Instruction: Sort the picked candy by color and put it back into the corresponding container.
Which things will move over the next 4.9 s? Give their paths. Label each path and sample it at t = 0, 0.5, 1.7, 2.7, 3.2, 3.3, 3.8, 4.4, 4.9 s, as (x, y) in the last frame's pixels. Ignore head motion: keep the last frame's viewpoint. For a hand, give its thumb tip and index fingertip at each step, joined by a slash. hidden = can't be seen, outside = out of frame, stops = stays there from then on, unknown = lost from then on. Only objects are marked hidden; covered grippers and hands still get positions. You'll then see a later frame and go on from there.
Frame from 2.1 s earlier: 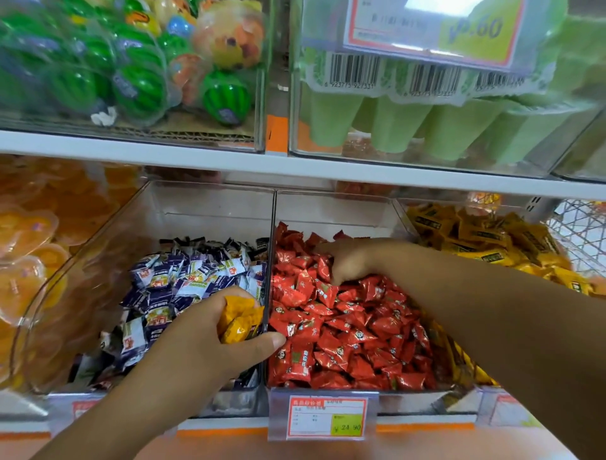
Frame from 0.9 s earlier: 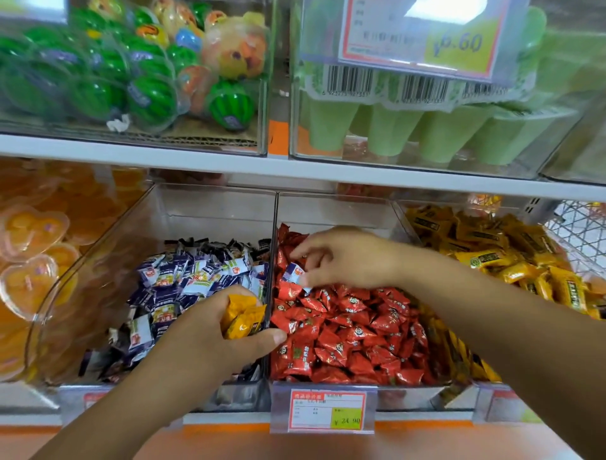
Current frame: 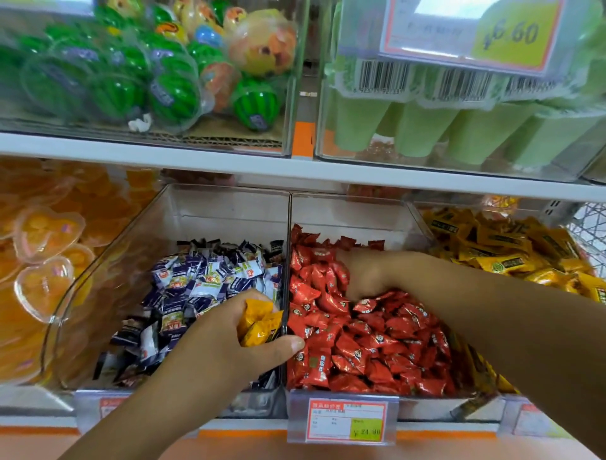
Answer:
purple-and-white wrapped candy: hidden hidden hidden hidden (333, 270) (333, 270) (323, 259) (311, 247) hidden
left hand: (306, 333)/(276, 317) (306, 344)/(285, 307) (307, 342)/(275, 312) (306, 340)/(283, 309) (306, 338)/(270, 313) (306, 341)/(268, 311) (307, 337)/(276, 311) (306, 343)/(270, 314) (307, 342)/(278, 319)
right hand: (345, 300)/(328, 252) (359, 244)/(357, 245) (349, 240)/(334, 245) (307, 283)/(308, 286) (345, 249)/(339, 237) unknown

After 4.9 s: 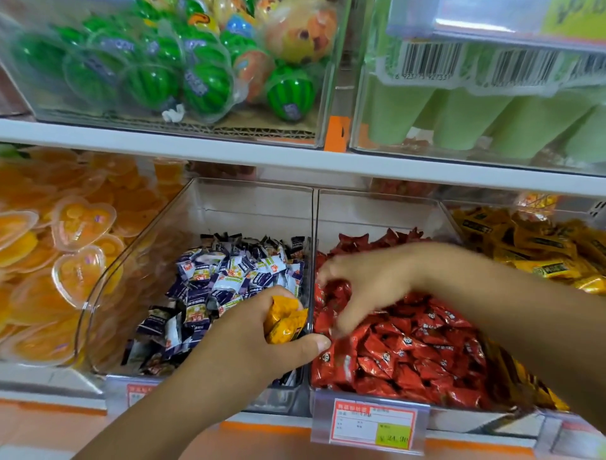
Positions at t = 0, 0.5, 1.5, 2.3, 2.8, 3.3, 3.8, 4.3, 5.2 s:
pile of red-wrapped candies: (393, 332) (388, 320) (392, 334) (389, 320) (395, 322) (375, 319) (380, 319) (384, 320) (380, 317)
left hand: (333, 342)/(301, 316) (329, 330)/(278, 328) (327, 331)/(282, 330) (329, 336)/(279, 335) (330, 334)/(281, 334) (327, 333)/(291, 327) (328, 341)/(288, 322) (328, 342)/(297, 314) (331, 341)/(291, 324)
right hand: (337, 335)/(316, 286) (350, 267)/(335, 243) (334, 338)/(311, 287) (355, 264)/(350, 246) (358, 247)/(345, 227) (347, 286)/(375, 245) (375, 253)/(394, 224) (362, 239)/(352, 224) (395, 286)/(379, 264)

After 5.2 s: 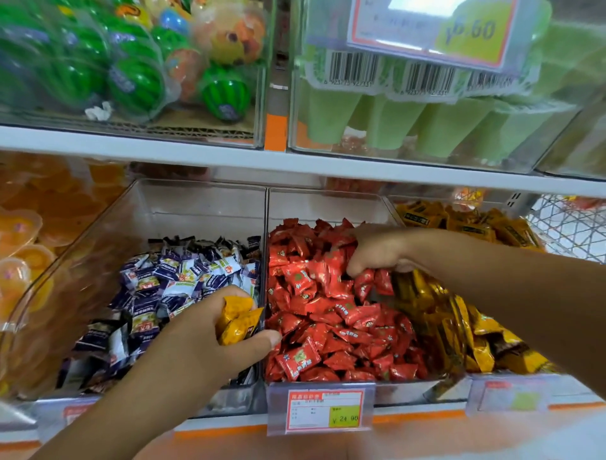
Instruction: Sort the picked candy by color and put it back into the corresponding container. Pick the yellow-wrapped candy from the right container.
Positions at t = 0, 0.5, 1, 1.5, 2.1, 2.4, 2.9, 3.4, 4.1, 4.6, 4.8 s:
bunch of yellow-wrapped candies: (239, 320) (238, 319) (239, 319) (240, 319) (239, 320) (240, 320) (235, 313) (373, 308) (487, 254) (505, 265) (505, 265)
pile of red-wrapped candies: (333, 308) (333, 313) (333, 319) (332, 314) (326, 307) (335, 307) (324, 311) (375, 290) stops
red-wrapped candy: (526, 317) (526, 317) (526, 317) (526, 317) (526, 317) (526, 317) (526, 317) (526, 317) (522, 315) (557, 305) (537, 262)
left hand: (283, 335)/(246, 323) (282, 327)/(238, 332) (283, 329)/(252, 320) (282, 327)/(254, 321) (281, 326)/(247, 315) (283, 325)/(252, 311) (283, 322)/(251, 308) (428, 324)/(393, 316) (520, 276)/(500, 228) (508, 333)/(485, 255) (490, 355)/(497, 270)
right hand: (348, 278)/(333, 259) (341, 258)/(311, 234) (319, 308)/(303, 270) (320, 235)/(316, 229) (297, 340)/(272, 280) (331, 300)/(323, 249) (296, 291)/(294, 252) (558, 272)/(548, 262) (515, 312)/(508, 298) (572, 288)/(576, 296) (560, 250)/(565, 254)

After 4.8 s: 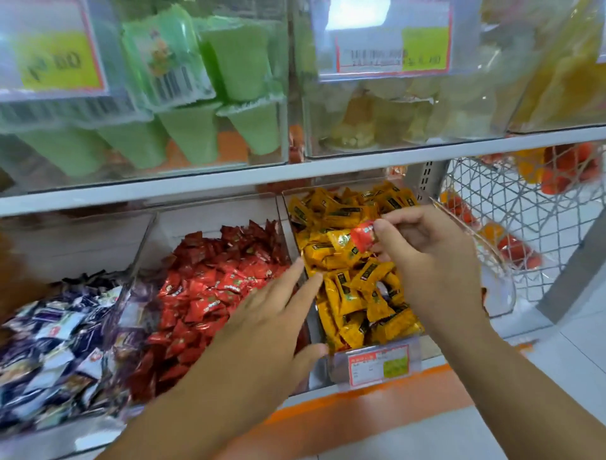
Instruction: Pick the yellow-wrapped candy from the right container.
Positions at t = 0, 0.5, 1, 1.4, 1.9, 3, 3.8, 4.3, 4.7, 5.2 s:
purple-and-white wrapped candy: hidden hidden (380, 286) (397, 275) (302, 262) (302, 288) (322, 310) (275, 298) (271, 300) (183, 286)
purple-and-white wrapped candy: hidden hidden hidden hidden hidden (376, 313) (340, 299) (287, 288) (283, 293) (196, 275)
red-wrapped candy: hidden hidden hidden hidden hidden hidden hidden (440, 310) (437, 272) hidden
left hand: (334, 334)/(325, 252) (320, 352)/(329, 282) (321, 316)/(332, 281) (365, 303)/(359, 264) (315, 269)/(323, 264) (321, 286)/(325, 294) (371, 303)/(343, 311) (308, 287)/(312, 289) (302, 293)/(309, 297) (219, 269)/(227, 270)
right hand: (380, 221)/(380, 224) (394, 258)/(387, 267) (379, 292)/(369, 275) (400, 274)/(395, 268) (365, 319)/(354, 317) (367, 297)/(370, 306) (357, 280)/(348, 283) (447, 316)/(429, 298) (425, 269)/(435, 278) (325, 255)/(311, 249)

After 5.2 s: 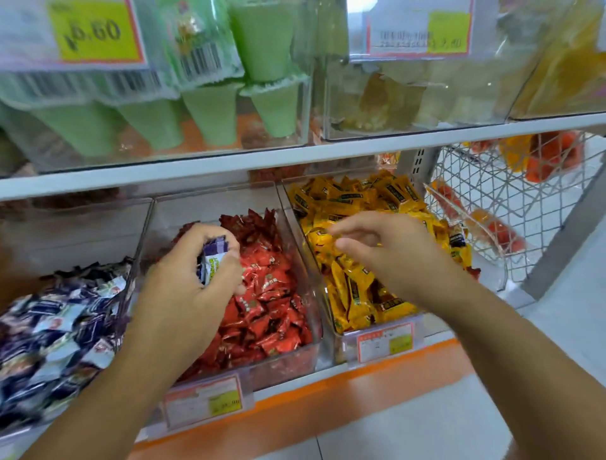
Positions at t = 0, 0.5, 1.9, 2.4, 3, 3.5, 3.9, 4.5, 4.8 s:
purple-and-white wrapped candy: (202, 268) (265, 283) (331, 273) (316, 272) (328, 278) (288, 271) (293, 271) (267, 272) (263, 274)
purple-and-white wrapped candy: (214, 258) (276, 273) hidden hidden hidden hidden hidden hidden hidden
purple-and-white wrapped candy: hidden hidden (349, 262) (327, 256) hidden hidden hidden hidden hidden
purple-and-white wrapped candy: (457, 237) (457, 237) hidden (469, 238) (357, 273) (309, 260) (310, 262) hidden hidden
purple-and-white wrapped candy: hidden hidden hidden hidden hidden hidden (403, 224) (296, 250) (290, 254)
left hand: (236, 252)/(245, 252) (296, 273)/(303, 268) (370, 262)/(374, 273) (342, 258)/(358, 256) (388, 290)/(368, 269) (337, 257)/(331, 269) (338, 257)/(345, 250) (309, 257)/(316, 256) (305, 261)/(310, 258)
right hand: (336, 238)/(322, 232) (422, 293)/(418, 293) (400, 265)/(389, 236) (463, 238)/(445, 219) (367, 263)/(362, 233) (369, 250)/(376, 228) (411, 221)/(411, 235) (341, 303)/(323, 248) (332, 264)/(325, 236)

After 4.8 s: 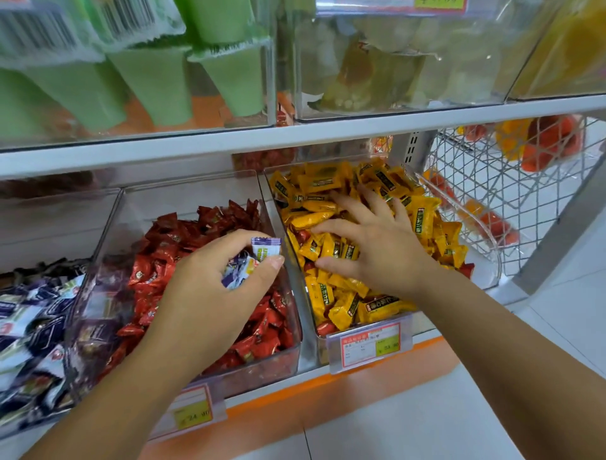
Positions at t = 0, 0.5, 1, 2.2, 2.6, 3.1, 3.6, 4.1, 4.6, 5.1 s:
purple-and-white wrapped candy: (232, 275) (228, 284) (231, 278) (193, 289) (204, 299) (202, 296) (194, 305) (216, 299) (204, 303) (194, 309)
purple-and-white wrapped candy: (263, 251) (255, 266) (256, 261) (220, 273) (229, 282) (232, 281) (224, 288) (243, 285) (233, 287) (224, 292)
red-wrapped candy: (302, 235) (302, 235) (302, 235) (308, 216) hidden hidden hidden hidden hidden hidden
red-wrapped candy: hidden hidden hidden hidden hidden (302, 236) (305, 241) (305, 200) hidden hidden
left hand: (280, 259)/(286, 256) (278, 272)/(275, 272) (277, 266)/(275, 268) (242, 276)/(237, 278) (250, 287)/(238, 292) (254, 285)/(251, 281) (244, 291)/(239, 286) (265, 290)/(259, 294) (253, 290)/(247, 292) (246, 294)/(239, 285)
right hand: (314, 261)/(308, 230) (323, 244)/(307, 234) (297, 243)/(292, 213) (311, 215)/(298, 203) (313, 217)/(295, 218) (301, 241)/(279, 208) (304, 237)/(286, 224) (300, 203)/(297, 178) (314, 240)/(286, 225) (313, 242)/(284, 245)

